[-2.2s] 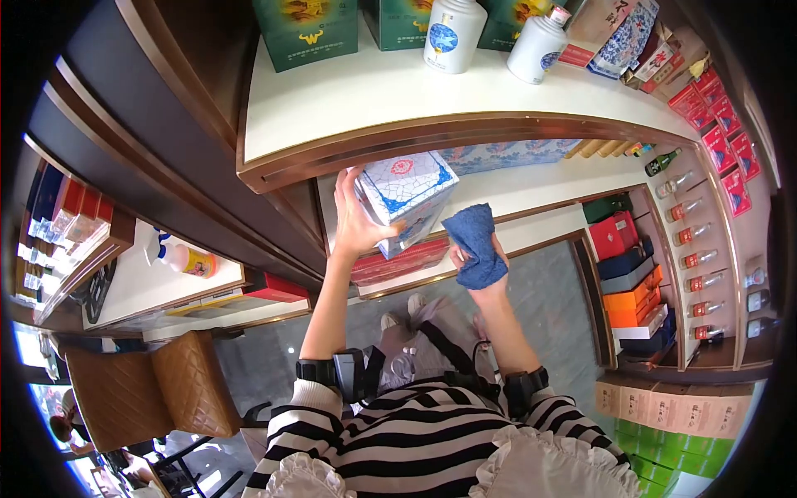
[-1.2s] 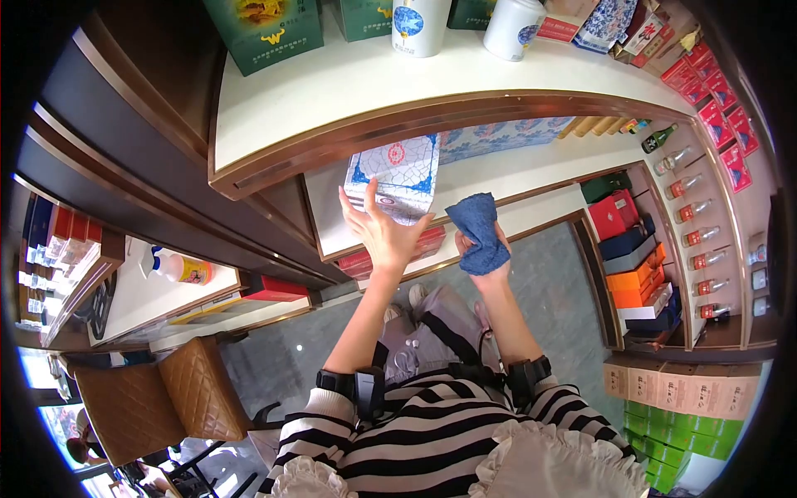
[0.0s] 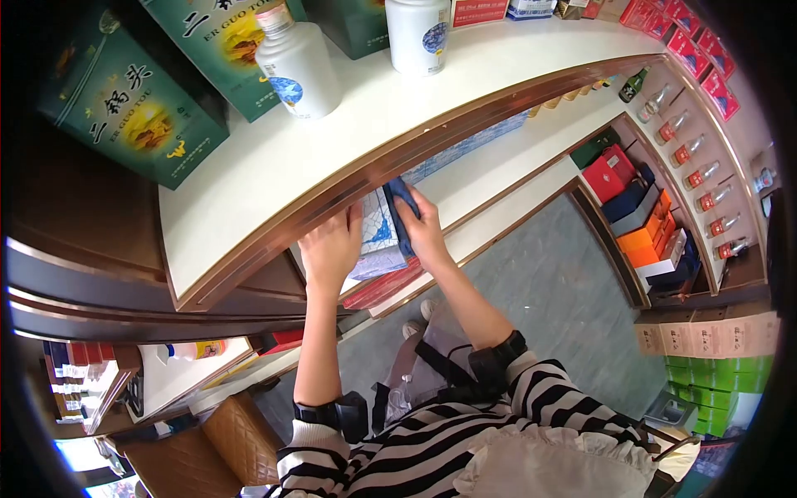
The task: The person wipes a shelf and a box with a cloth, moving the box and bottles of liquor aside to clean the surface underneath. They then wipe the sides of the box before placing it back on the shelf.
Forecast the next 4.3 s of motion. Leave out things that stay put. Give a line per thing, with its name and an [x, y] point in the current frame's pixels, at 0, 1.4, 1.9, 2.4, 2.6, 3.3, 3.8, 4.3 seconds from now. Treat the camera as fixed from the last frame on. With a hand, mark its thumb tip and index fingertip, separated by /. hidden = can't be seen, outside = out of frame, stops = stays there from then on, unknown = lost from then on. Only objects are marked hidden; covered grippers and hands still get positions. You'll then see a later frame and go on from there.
blue and white patterned box: [374, 234] [393, 218] [385, 222] [390, 221] [381, 226] [387, 222] [387, 221] [394, 218]
blue cloth: [401, 212] [424, 222] [404, 224] [426, 208] [403, 215] [419, 234] [403, 221] [442, 204]
right hand: [397, 199]/[392, 187] [423, 213]/[423, 209] [402, 215]/[400, 206] [424, 193]/[420, 188] [401, 197]/[401, 180] [417, 229]/[414, 225] [401, 211]/[400, 200] [441, 196]/[438, 192]

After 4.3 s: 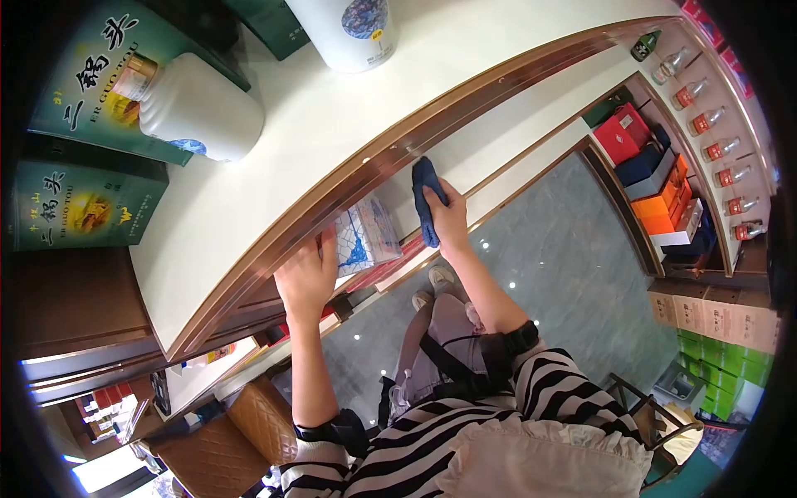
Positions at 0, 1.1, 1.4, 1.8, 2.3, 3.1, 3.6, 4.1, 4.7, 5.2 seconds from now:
blue and white patterned box: [362, 237] [355, 241] [357, 239] [359, 239] [353, 244] [349, 247] [360, 241] stops
blue cloth: [426, 199] [391, 217] [390, 228] [405, 242] [378, 229] [368, 229] [402, 239] [376, 212] [403, 218] [397, 245]
right hand: [424, 191]/[422, 185] [388, 199]/[382, 187] [389, 225]/[387, 213] [408, 239]/[407, 227] [371, 218]/[369, 199] [360, 204]/[361, 187] [401, 236]/[398, 228] [367, 193]/[364, 178] [403, 210]/[397, 202] [396, 242]/[395, 228]

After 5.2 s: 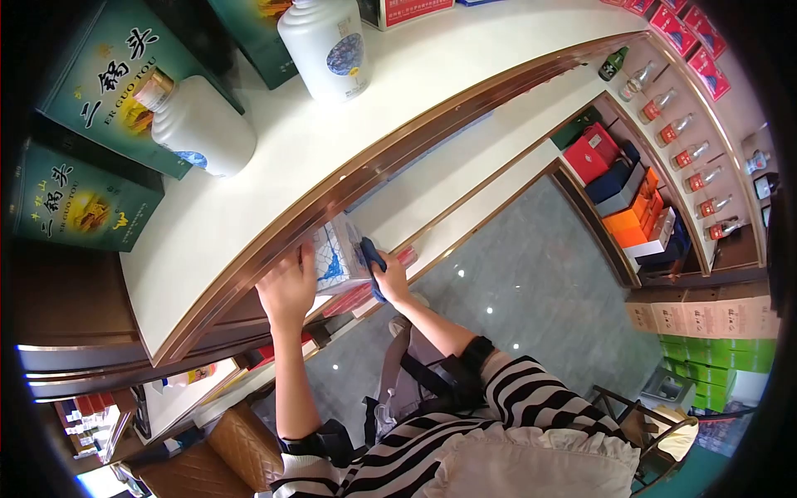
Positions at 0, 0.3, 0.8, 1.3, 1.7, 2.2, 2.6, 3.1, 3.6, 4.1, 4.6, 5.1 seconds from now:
blue cloth: [372, 265] [384, 256] [369, 263] [367, 236] [364, 253] [377, 239] [358, 241] [377, 235] [367, 247] [358, 241] [379, 269] [355, 251]
right hand: [371, 262]/[371, 249] [384, 250]/[384, 244] [369, 259]/[368, 247] [366, 225]/[360, 219] [366, 248]/[365, 238] [376, 234]/[376, 226] [353, 231]/[351, 222] [377, 228]/[375, 220] [369, 245]/[369, 234] [358, 233]/[362, 218] [378, 264]/[378, 253] [357, 247]/[359, 233]

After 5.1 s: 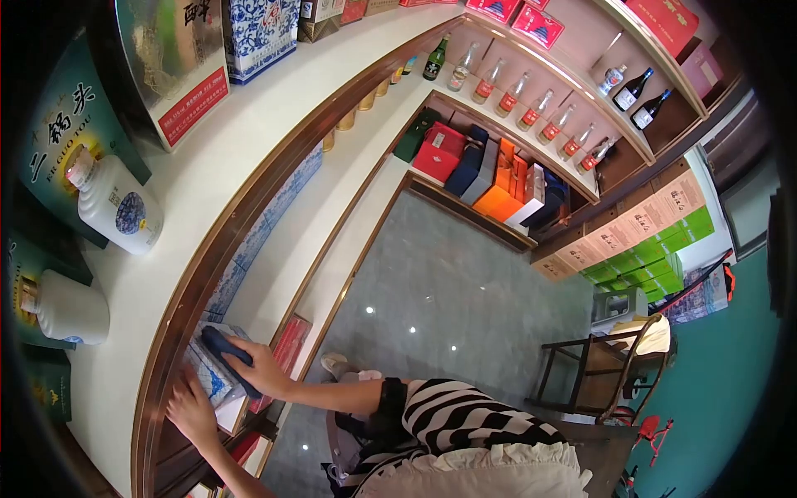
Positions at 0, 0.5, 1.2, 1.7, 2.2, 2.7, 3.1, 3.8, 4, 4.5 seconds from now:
blue and white patterned box: [215, 372] [220, 366] [218, 365] [213, 371] [215, 368] [214, 368] [215, 368] [205, 382] stops
blue cloth: [229, 357] [266, 352] [253, 346] [227, 344] [258, 342] [230, 334] [290, 346] [314, 367] [296, 390] [288, 408]
left hand: [189, 371]/[177, 370] [186, 370]/[175, 367] [185, 371]/[176, 366] [187, 370]/[179, 367] [191, 370]/[180, 365] [190, 368]/[180, 360] [182, 372]/[171, 363] [164, 386]/[148, 383] [176, 389]/[157, 383] [216, 373]/[170, 377]
right hand: [228, 354]/[226, 340] [268, 350]/[263, 340] [250, 344]/[246, 335] [216, 331]/[210, 324] [255, 337]/[254, 330] [226, 329]/[222, 319] [287, 342]/[284, 335] [309, 367]/[288, 346] [293, 392]/[260, 357] [282, 411]/[256, 366]

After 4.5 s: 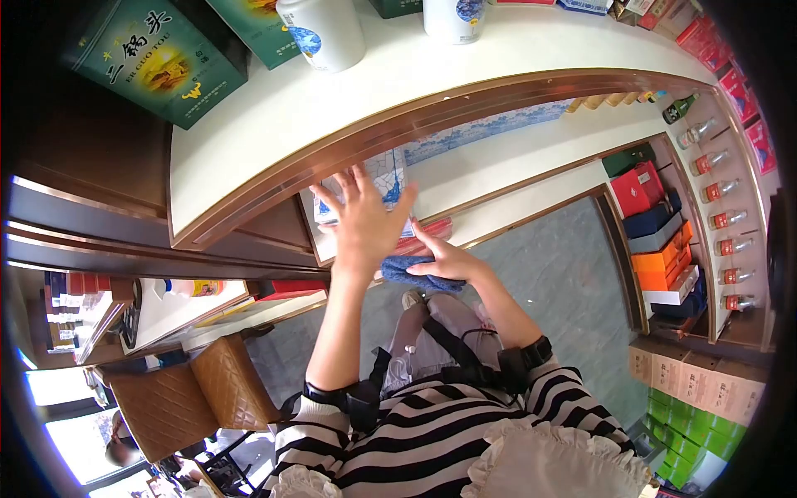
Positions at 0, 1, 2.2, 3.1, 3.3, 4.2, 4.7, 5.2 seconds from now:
blue and white patterned box: [377, 189] [362, 206] [375, 193] [372, 194] [372, 194] [381, 192] [371, 194] [385, 191]
blue cloth: [416, 275] [415, 260] [421, 177] [416, 182] [404, 185] [409, 194] [407, 182] [423, 210]
left hand: [406, 189]/[350, 162] [329, 232]/[344, 172] [342, 168]/[340, 153] [339, 174]/[338, 163] [344, 172]/[337, 161] [342, 174]/[341, 161] [342, 178]/[339, 165] [339, 175]/[334, 162]
right hand: [411, 273]/[417, 221] [413, 261]/[411, 200] [420, 158]/[418, 147] [416, 162]/[417, 151] [404, 168]/[405, 155] [411, 188]/[412, 175] [409, 157]/[409, 145] [420, 207]/[419, 201]

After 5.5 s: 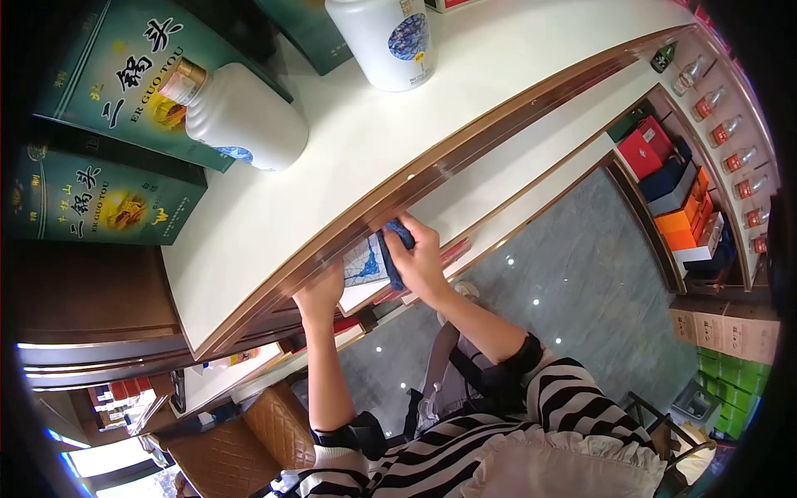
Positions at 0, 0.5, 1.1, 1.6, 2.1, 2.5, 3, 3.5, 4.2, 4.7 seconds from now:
blue cloth: [395, 250] [423, 260] [414, 250] [394, 246] [426, 243] [400, 243] [424, 233] [415, 242] [406, 244] [418, 241]
right hand: [390, 229]/[386, 214] [423, 249]/[421, 240] [414, 242]/[413, 228] [389, 223]/[387, 205] [424, 234]/[425, 227] [396, 220]/[393, 202] [421, 212]/[416, 206] [416, 235]/[414, 227] [403, 228]/[401, 210] [416, 228]/[416, 220]

